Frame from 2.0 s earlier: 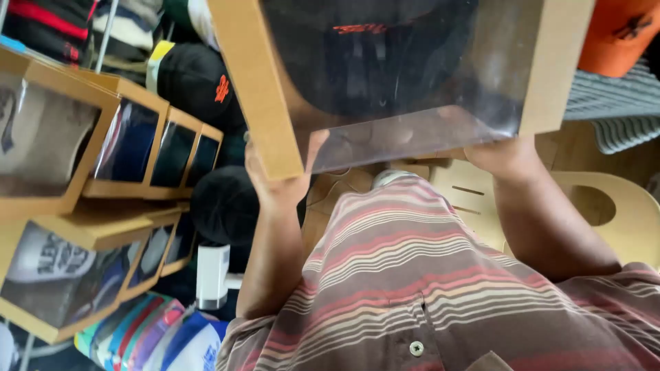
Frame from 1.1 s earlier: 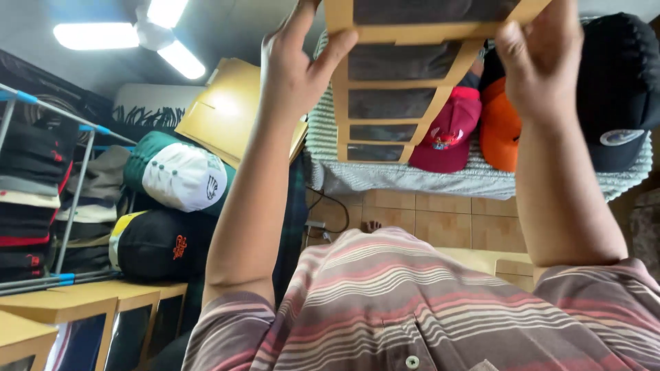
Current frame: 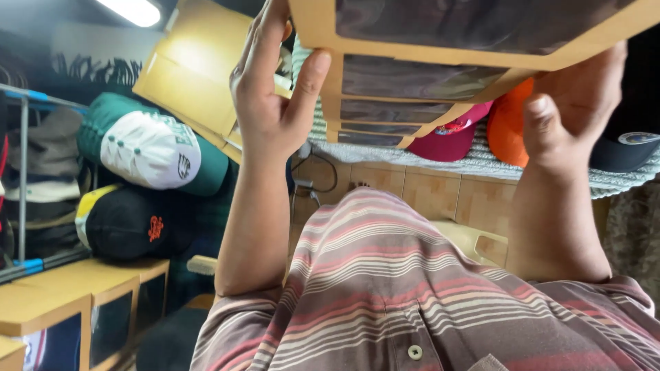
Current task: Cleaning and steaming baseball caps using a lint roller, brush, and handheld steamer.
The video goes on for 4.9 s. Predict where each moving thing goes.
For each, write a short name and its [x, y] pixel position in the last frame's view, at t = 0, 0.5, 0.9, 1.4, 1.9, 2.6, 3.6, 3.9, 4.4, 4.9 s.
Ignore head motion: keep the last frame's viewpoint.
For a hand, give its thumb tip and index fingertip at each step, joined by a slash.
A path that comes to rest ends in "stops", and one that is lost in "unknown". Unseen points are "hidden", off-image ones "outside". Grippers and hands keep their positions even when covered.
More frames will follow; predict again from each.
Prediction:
cardboard cap box with window: [474, 29] [386, 100] hidden hidden hidden hidden hidden hidden hidden hidden
black cap with orange lettering: [170, 342] [170, 342] [170, 342] [170, 342] [175, 347] [210, 311] [216, 326] [216, 325] [191, 334] [182, 288]
left hand: [316, 58]/outside [280, 229]/[280, 218] outside/[219, 370] outside outside/[135, 368] [218, 355]/[216, 349] outside/[210, 370] outside/[212, 370] outside outside/[182, 367]
right hand: [546, 102]/[596, 11] [404, 207]/[366, 186] [256, 331]/[244, 327] [160, 358]/[141, 354] [146, 350]/[130, 348] [205, 295]/[203, 295] [221, 309]/[223, 295] [225, 313]/[223, 310] [209, 305]/[203, 308] [226, 271]/[224, 273]

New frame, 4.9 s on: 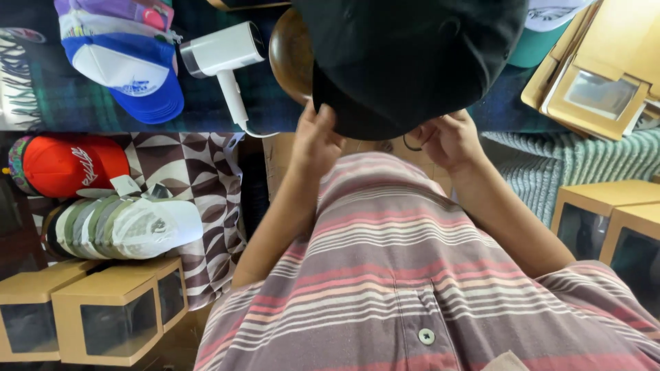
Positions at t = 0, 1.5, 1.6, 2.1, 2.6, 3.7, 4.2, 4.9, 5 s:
black cap with orange lettering: [407, 60] [284, 115] [299, 105] [316, 101] [323, 98] [330, 101] [320, 156] [305, 148] [311, 150]
left hand: [329, 106]/[333, 94] [273, 149]/[277, 140] [284, 135]/[288, 128] [269, 95]/[256, 75] [269, 79]/[265, 57] [270, 55]/[284, 44] [259, 108]/[284, 122] [222, 117]/[257, 123] [231, 114]/[265, 120]
right hand: [429, 114]/[428, 112] [312, 106]/[316, 99] [328, 82]/[331, 77] [358, 58]/[354, 55] [374, 54]/[377, 38] [378, 54]/[367, 63] [370, 94]/[368, 114] [364, 135]/[347, 130] [372, 136]/[356, 131]

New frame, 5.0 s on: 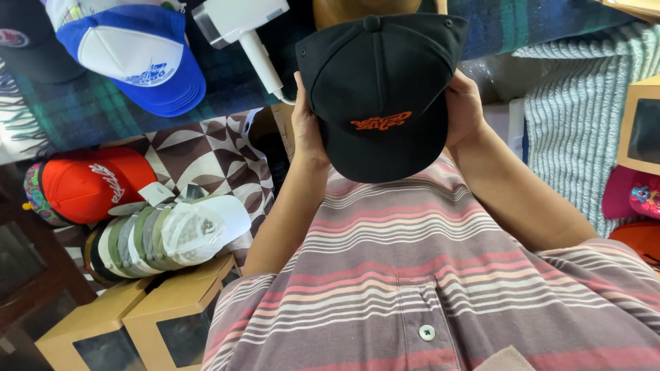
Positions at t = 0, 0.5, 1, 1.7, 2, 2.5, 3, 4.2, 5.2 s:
black cap with orange lettering: [379, 95] [499, 7] outside outside outside outside outside outside outside
left hand: [299, 66]/[338, 65] [438, 41]/[436, 14] outside outside outside outside outside [411, 44]/[410, 18] outside
right hand: [444, 64]/[424, 62] outside outside outside outside outside outside outside outside

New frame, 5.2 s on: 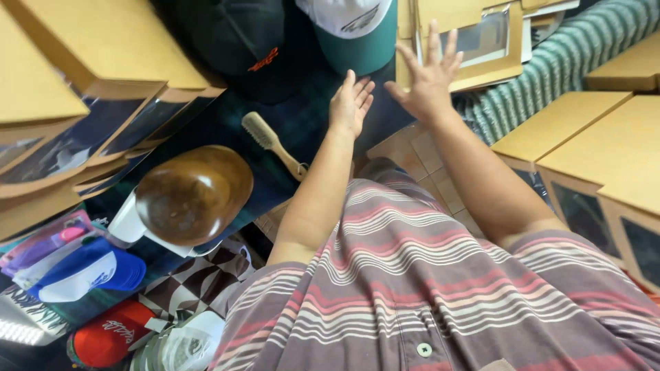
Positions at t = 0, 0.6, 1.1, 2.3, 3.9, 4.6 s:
left hand: [350, 71]/[360, 74] [346, 64]/[352, 68] [300, 122]/[296, 110] [194, 315]/[190, 302] [27, 261]/outside [159, 287]/[151, 278]
right hand: [387, 85]/[399, 44] [397, 86]/[397, 48] [384, 79]/[384, 42] [231, 249]/[205, 237] [225, 37]/[215, 40] [100, 292]/[107, 294]

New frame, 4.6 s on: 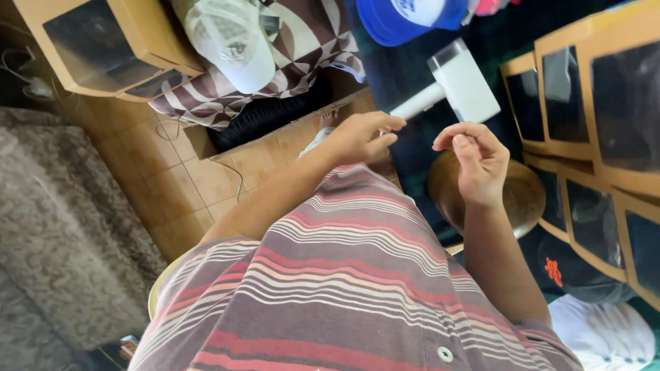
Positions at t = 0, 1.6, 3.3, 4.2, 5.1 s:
red cap with white lettering: hidden outside outside [304, 4] [411, 129]
left hand: [394, 137]/[403, 125] outside outside outside [415, 135]/[443, 130]
right hand: [456, 135]/[445, 132] outside [327, 31]/[332, 34] [334, 26]/[336, 30] [460, 159]/[480, 150]

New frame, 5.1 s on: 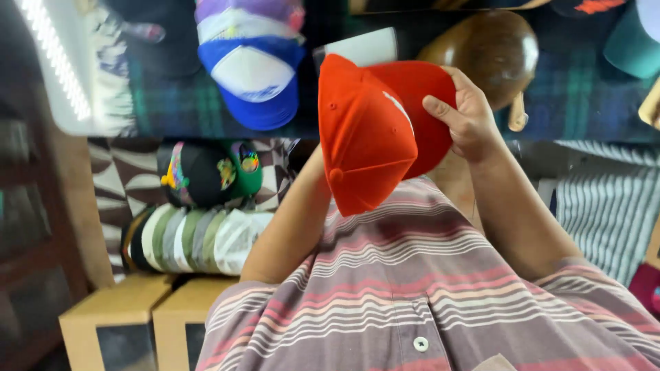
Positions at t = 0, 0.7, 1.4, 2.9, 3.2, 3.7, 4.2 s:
red cap with white lettering: [376, 126] [495, 64] [480, 84] [477, 86] [468, 84] [461, 88] [452, 97]
left hand: [386, 134]/[391, 103] [445, 12]/[440, 0] [450, 32]/[458, 22] [457, 24]/[440, 28] [440, 25]/[426, 30] [416, 97]/[423, 106] [415, 111]/[418, 117]
right hand: [427, 98]/[425, 71] [559, 77]/[554, 73] [497, 131]/[489, 142] [541, 27]/[513, 17] [533, 56]/[504, 52] [501, 111]/[491, 107] [477, 130]/[469, 130]

